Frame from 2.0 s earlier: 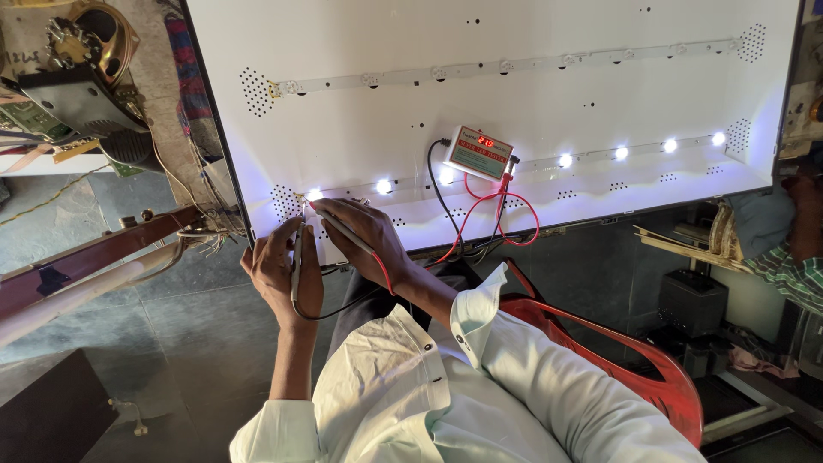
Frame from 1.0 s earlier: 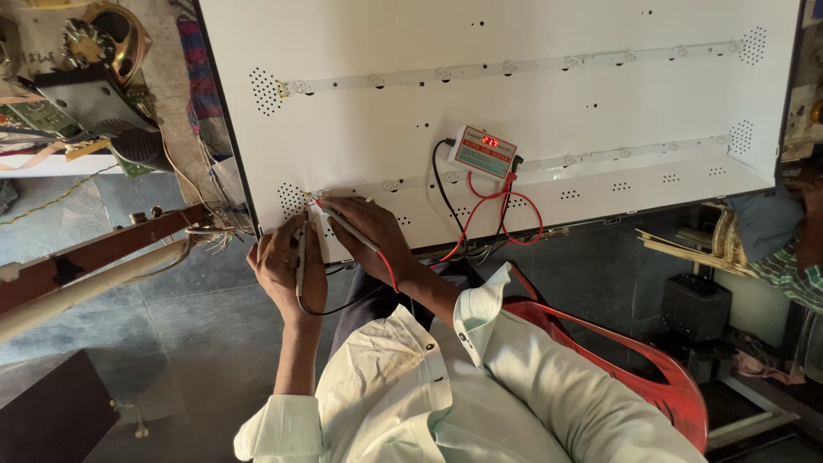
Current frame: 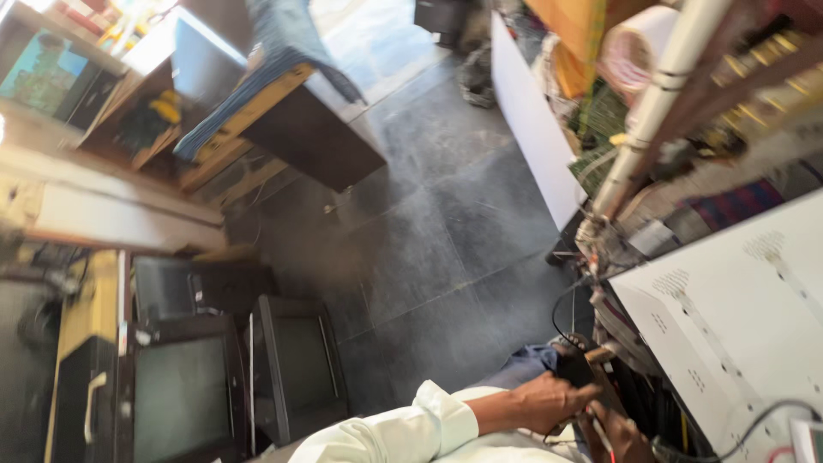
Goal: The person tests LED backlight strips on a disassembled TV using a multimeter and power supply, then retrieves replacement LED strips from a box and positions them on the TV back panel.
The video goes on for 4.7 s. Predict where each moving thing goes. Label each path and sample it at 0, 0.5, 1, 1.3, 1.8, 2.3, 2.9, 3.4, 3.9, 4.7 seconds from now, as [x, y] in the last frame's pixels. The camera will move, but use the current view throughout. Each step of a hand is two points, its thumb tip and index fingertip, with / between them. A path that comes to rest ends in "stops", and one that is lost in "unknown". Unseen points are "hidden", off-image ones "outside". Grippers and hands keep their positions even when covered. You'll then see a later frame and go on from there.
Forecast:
test probe with red lead: [602, 437] [601, 428] outside outside hidden hidden hidden hidden hidden hidden
left hand: [567, 418]/[593, 395] [481, 403]/[486, 393] [432, 405]/[435, 402] [422, 406]/[426, 402] [393, 388]/[395, 383] [353, 406]/[355, 403] [323, 354]/[327, 355] [289, 311]/[294, 311] [260, 323]/[273, 323] [119, 444]/[133, 442]
right hand: [593, 408]/[591, 381] [600, 438]/[604, 432] [600, 425]/[606, 427] [582, 434]/[591, 431] [513, 398]/[525, 385] [442, 329]/[453, 325] [389, 262]/[401, 270] [342, 213]/[351, 218] [287, 234]/[297, 237] [110, 291]/[120, 293]

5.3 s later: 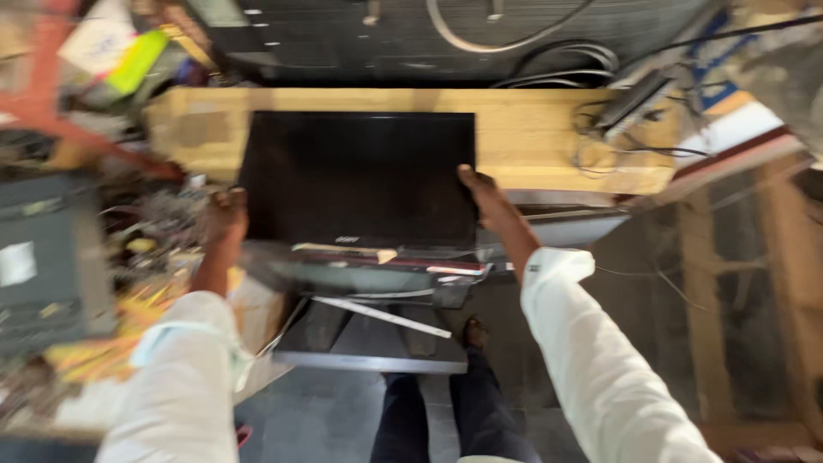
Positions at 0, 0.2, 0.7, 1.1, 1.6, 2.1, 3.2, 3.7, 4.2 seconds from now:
black Sony flat-screen TV: [360, 177] [357, 175] [352, 241] [367, 330] [343, 307] [335, 302] [344, 284] stops
black power adapter with cable: [633, 103] [633, 103] hidden hidden hidden hidden [634, 102] [621, 122] [681, 270]
left hand: [242, 187]/[223, 193] [246, 177]/[247, 181] [174, 252]/[202, 238] [235, 324]/[250, 309] [249, 300]/[261, 293] [238, 302]/[251, 292] unknown
right hand: [462, 166]/[467, 174] [454, 161]/[470, 165] [499, 280]/[505, 266] [459, 362]/[466, 356] [425, 330]/[430, 314] [419, 324]/[421, 311] [582, 112]/[661, 99] [602, 152]/[645, 123] [675, 310]/[663, 296]

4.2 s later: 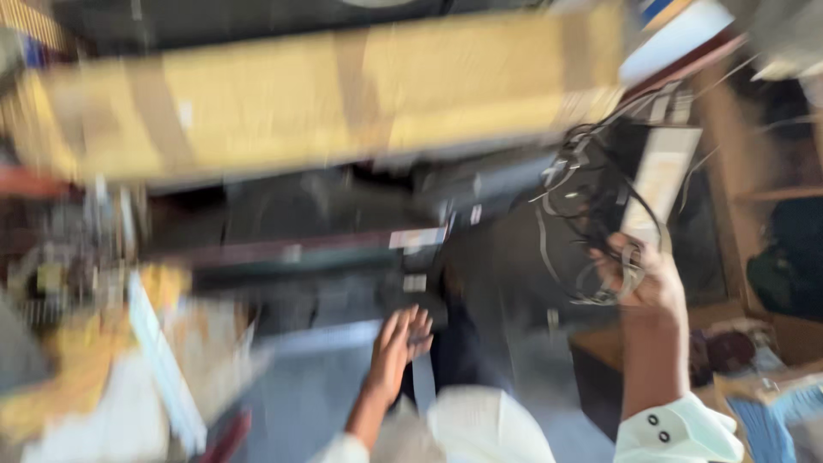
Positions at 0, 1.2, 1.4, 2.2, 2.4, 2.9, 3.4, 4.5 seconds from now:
black power adapter with cable: [637, 199] [398, 304] [390, 310] stops
long cardboard box with lid: [328, 96] [328, 96] [328, 96] [328, 96] [347, 101] [377, 98] [331, 104] [331, 68]
left hand: [401, 321]/[415, 312] [354, 321]/[346, 316] [335, 327]/[321, 322] [193, 174]/[200, 172] [230, 148]/[238, 147] [226, 161]/[236, 160] [176, 176]/[182, 176] [142, 57]/[6, 9]
right hand: [636, 243]/[622, 230] [374, 311]/[388, 317] [377, 324]/[383, 320] [500, 149]/[486, 153] [485, 123]/[475, 129] [502, 136]/[496, 141] [495, 141]/[493, 126] [397, 143]/[403, 119]

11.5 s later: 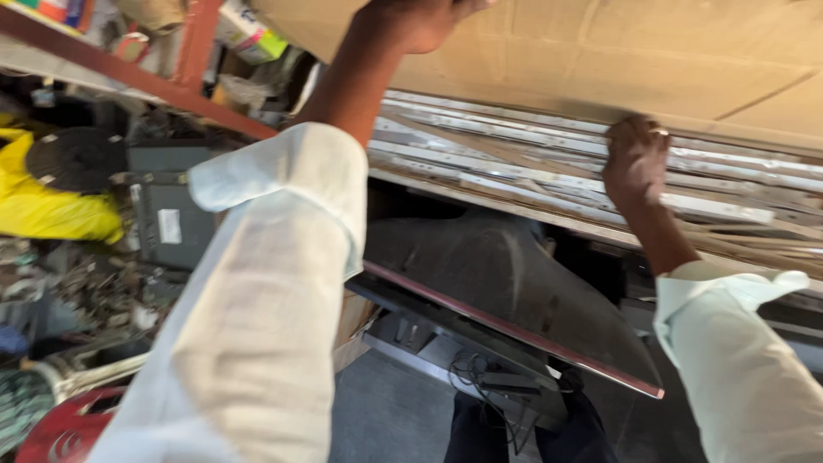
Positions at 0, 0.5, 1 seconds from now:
bunch of white LED strips: [579, 161] [560, 165] [572, 164]
right hand: [627, 142]/[621, 136] [617, 158]/[611, 139] [618, 155]/[613, 141]

